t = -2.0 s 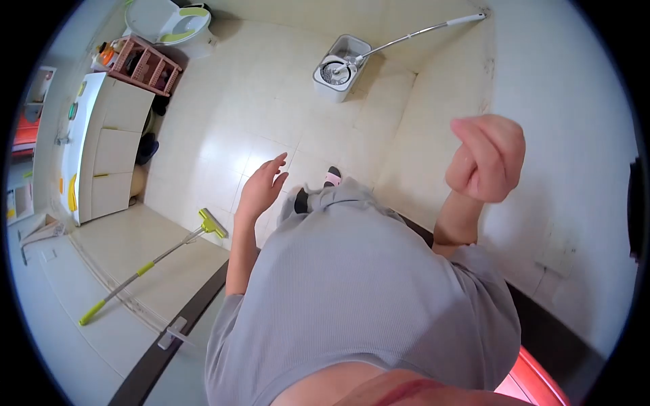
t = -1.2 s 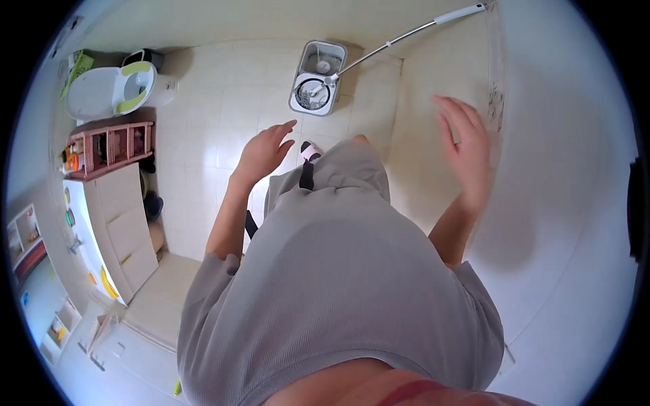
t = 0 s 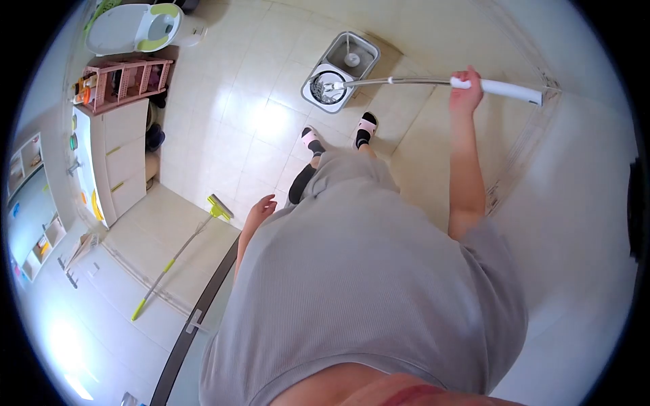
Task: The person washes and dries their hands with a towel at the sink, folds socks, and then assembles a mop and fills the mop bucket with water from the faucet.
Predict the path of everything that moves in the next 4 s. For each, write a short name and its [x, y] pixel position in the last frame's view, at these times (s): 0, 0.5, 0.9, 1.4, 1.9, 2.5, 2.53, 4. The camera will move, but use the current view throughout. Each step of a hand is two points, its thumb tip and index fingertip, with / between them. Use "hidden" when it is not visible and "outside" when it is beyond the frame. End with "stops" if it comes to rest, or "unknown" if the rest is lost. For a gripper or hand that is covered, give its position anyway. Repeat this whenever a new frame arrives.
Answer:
spin mop with steel pole and white grip: [411, 80] [311, 113] [292, 81] [227, 178] [188, 207] [178, 217] [176, 219] [247, 191]
left hand: [272, 205]/[272, 196] [259, 196]/[261, 189] [267, 210]/[269, 206] [260, 184]/[262, 177] [243, 205]/[246, 201] [249, 201]/[253, 195] [249, 202]/[252, 196] [243, 188]/[246, 182]
right hand: [467, 69]/[469, 76] [256, 130]/[271, 128] [250, 50]/[261, 45] [175, 252]/[280, 269] [138, 330]/[206, 336] [107, 346]/[172, 348] [105, 350]/[169, 353] [457, 367]/[419, 347]

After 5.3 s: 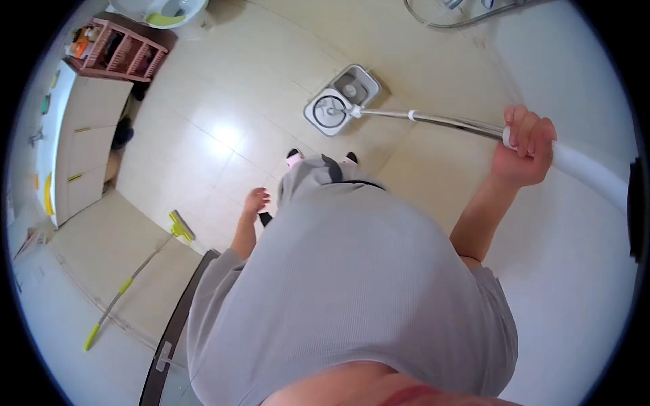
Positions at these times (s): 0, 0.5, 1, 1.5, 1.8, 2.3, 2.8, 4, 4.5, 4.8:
spin mop with steel pole and white grip: [437, 120] [453, 132] [409, 128] [430, 156] [403, 159] [385, 165] [389, 170] stops
left hand: [262, 194]/[265, 188] [357, 131]/[361, 109] [425, 157]/[429, 153] [422, 147]/[433, 152] [391, 150]/[396, 148] [377, 160]/[381, 152] stops
right hand: [548, 133]/[535, 153] [504, 130]/[496, 143] [455, 167]/[458, 173] [410, 143]/[415, 149] [384, 150]/[391, 152] unknown

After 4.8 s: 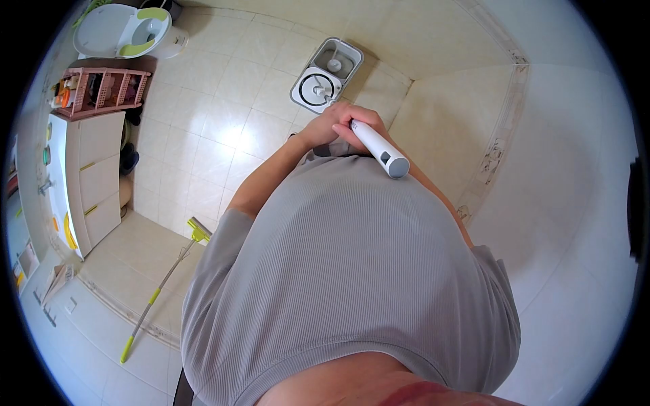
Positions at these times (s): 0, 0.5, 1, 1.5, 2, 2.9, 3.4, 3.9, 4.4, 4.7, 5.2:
spin mop with steel pole and white grip: [362, 130] [362, 130] [360, 132] [345, 133] [363, 113] [362, 11] [348, 2] [392, 6] outside outside [397, 6]
left hand: [351, 125]/[356, 116] [350, 124]/[356, 116] [348, 126]/[352, 118] [336, 126]/[343, 117] outside [343, 33]/[376, 21] [429, 49]/[443, 39] [392, 30]/[400, 26] [397, 25]/[399, 16] [401, 24]/[403, 17] [399, 29]/[399, 25]
right hand: [336, 129]/[347, 127] [336, 129]/[347, 127] [332, 131]/[343, 129] [317, 132]/[327, 130] [336, 103]/[346, 106] [378, 12]/[385, 14] unknown

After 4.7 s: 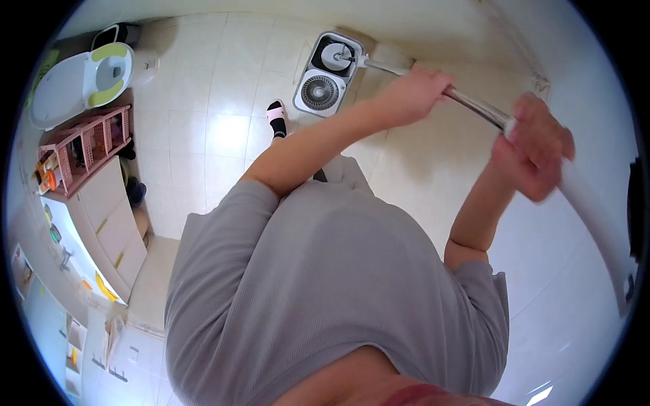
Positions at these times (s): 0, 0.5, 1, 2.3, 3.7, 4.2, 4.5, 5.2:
spin mop with steel pole and white grip: [452, 93] [446, 85] [391, 68] [385, 66] [418, 112] [437, 247] [435, 270] [387, 300]
left hand: [444, 99]/[446, 87] [436, 91]/[435, 82] [419, 106]/[426, 98] [400, 111]/[412, 98] [395, 104]/[401, 93] [414, 203]/[421, 193] [414, 232]/[420, 222] [405, 127]/[419, 110]
right hand: [549, 141]/[536, 156] [523, 117]/[516, 130] [437, 93]/[436, 103] [418, 92]/[414, 99] [547, 264]/[534, 257] outside outside [424, 367]/[429, 349]

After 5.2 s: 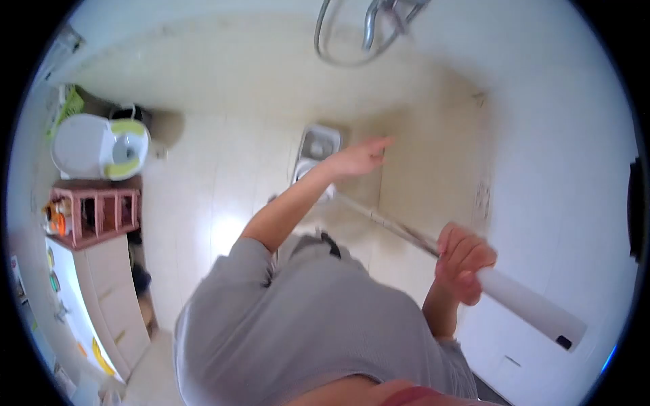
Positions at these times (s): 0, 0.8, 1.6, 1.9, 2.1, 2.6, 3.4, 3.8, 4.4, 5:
spin mop with steel pole and white grip: [401, 230] [403, 230] [396, 212] [379, 202] [366, 198] [379, 225] [367, 216] [358, 215] [359, 199] [365, 201]
left hand: [381, 158]/[387, 145] [387, 215]/[411, 192] [406, 226]/[402, 209] [385, 212]/[384, 199] [370, 206]/[372, 195] [375, 224]/[378, 221] [368, 220]/[371, 218] [359, 218]/[362, 215] [358, 205]/[361, 200] [360, 205]/[365, 199]
right hand: [465, 275]/[463, 277] [460, 267]/[453, 271] [421, 222]/[426, 234] [391, 200]/[395, 212] [374, 194]/[374, 204] [386, 224]/[387, 229] [383, 221]/[382, 228] [365, 215]/[368, 224] [364, 199]/[369, 204] [367, 200]/[372, 204]

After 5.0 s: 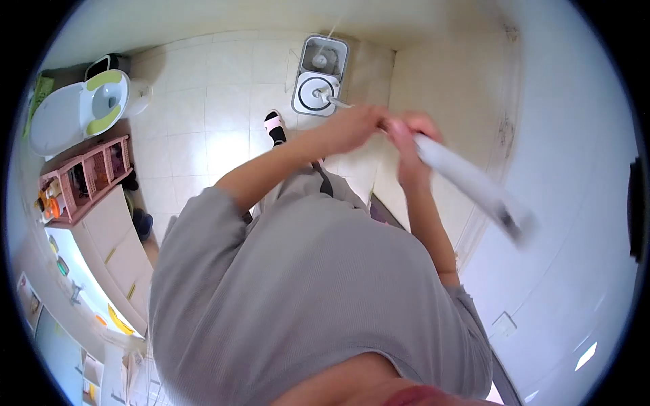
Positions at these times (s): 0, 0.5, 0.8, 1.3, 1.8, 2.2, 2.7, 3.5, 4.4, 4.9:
spin mop with steel pole and white grip: [384, 126] [367, 125] [388, 144] [409, 161] [379, 134] [366, 135] [373, 131] [360, 145] stops
left hand: [375, 128]/[382, 121] [366, 127]/[370, 122] [379, 145]/[386, 142] [392, 157]/[397, 150] [373, 136]/[375, 131] [363, 137]/[367, 135] [371, 134]/[372, 129] [356, 144]/[359, 139] [353, 144]/[359, 136] [350, 145]/[356, 138]
right hand: [391, 128]/[397, 133] [379, 128]/[381, 132] [402, 156]/[407, 162] [423, 162]/[426, 166] [390, 140]/[392, 146] [379, 144]/[381, 151] [387, 134]/[390, 147] [364, 152]/[368, 158] [359, 155]/[366, 161] [354, 155]/[361, 161]

